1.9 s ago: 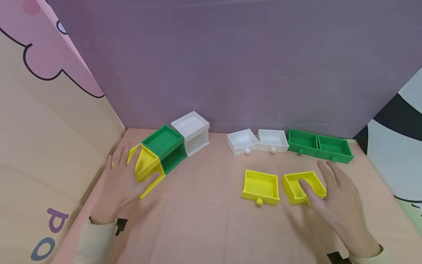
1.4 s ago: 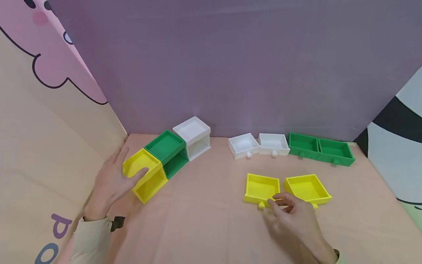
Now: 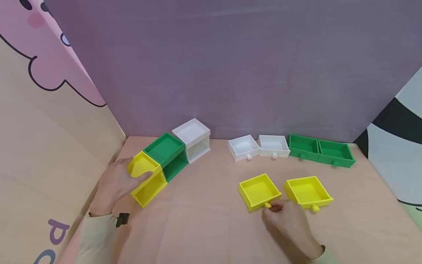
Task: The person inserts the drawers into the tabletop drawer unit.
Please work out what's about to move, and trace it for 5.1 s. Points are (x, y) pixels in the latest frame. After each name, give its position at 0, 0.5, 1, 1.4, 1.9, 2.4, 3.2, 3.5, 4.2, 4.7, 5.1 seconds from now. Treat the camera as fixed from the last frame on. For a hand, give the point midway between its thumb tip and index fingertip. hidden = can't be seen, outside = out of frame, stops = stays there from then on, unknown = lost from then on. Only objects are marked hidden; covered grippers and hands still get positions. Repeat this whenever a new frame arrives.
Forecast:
yellow drawer with knob: (259, 192) (257, 191) (237, 196) (213, 194) (194, 198) (177, 197) (166, 197) (164, 197) stops
right hand: (270, 207) (271, 200) (256, 197) (234, 195) (216, 197) (198, 197) (186, 198) (184, 199) (183, 199) stops

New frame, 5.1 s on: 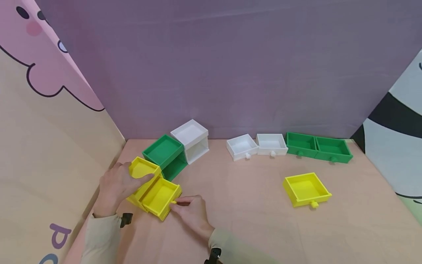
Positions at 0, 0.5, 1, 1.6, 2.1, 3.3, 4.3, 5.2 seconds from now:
yellow drawer with knob: (161, 199) (160, 199) (159, 199) (157, 197) (155, 196) (152, 195) stops
right hand: (180, 200) (180, 203) (181, 202) (179, 200) (177, 197) (171, 195) (168, 193) (186, 192)

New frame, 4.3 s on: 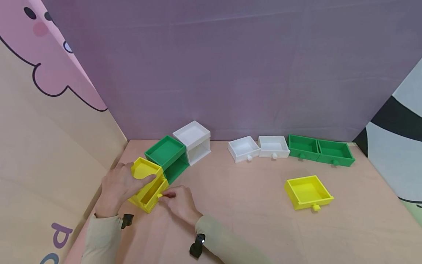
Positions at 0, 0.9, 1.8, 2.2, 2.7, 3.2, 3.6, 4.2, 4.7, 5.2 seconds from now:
right hand: (169, 194) (187, 193) (222, 192) (244, 191) (272, 191) (306, 192) (320, 196) (319, 204) stops

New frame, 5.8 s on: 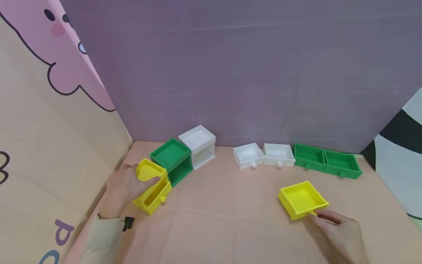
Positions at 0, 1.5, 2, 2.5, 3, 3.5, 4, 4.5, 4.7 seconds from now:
yellow drawer with knob: (303, 200) (256, 197) (244, 198) (231, 202) (219, 203) (205, 205) (195, 204) (184, 204) (181, 202)
right hand: (317, 209) (272, 206) (261, 207) (248, 209) (237, 209) (225, 210) (214, 209) (205, 208) (202, 206)

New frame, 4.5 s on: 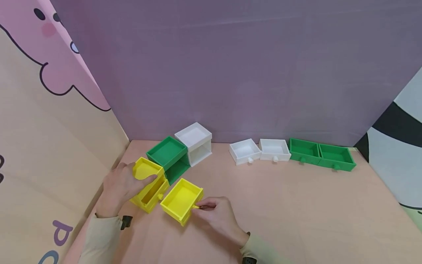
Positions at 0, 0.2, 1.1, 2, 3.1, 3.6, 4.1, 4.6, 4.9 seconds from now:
yellow drawer with knob: (181, 201) (179, 199) (164, 196) (161, 195) (160, 195) (158, 193) stops
right hand: (202, 205) (199, 203) (186, 200) (181, 199) (181, 198) (176, 196) (176, 198) (177, 196) (176, 194)

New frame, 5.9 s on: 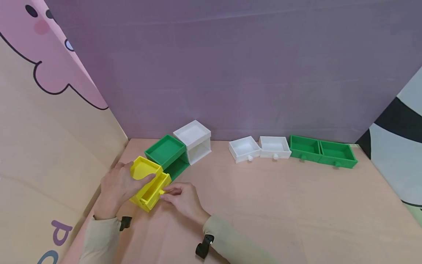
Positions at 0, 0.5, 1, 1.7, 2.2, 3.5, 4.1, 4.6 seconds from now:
left hand: (155, 168) (155, 168) (154, 169) (154, 168) (155, 165) (171, 153) stops
right hand: (171, 191) (169, 190) (167, 189) (166, 188) (184, 187) (280, 170) (306, 160) (307, 156)

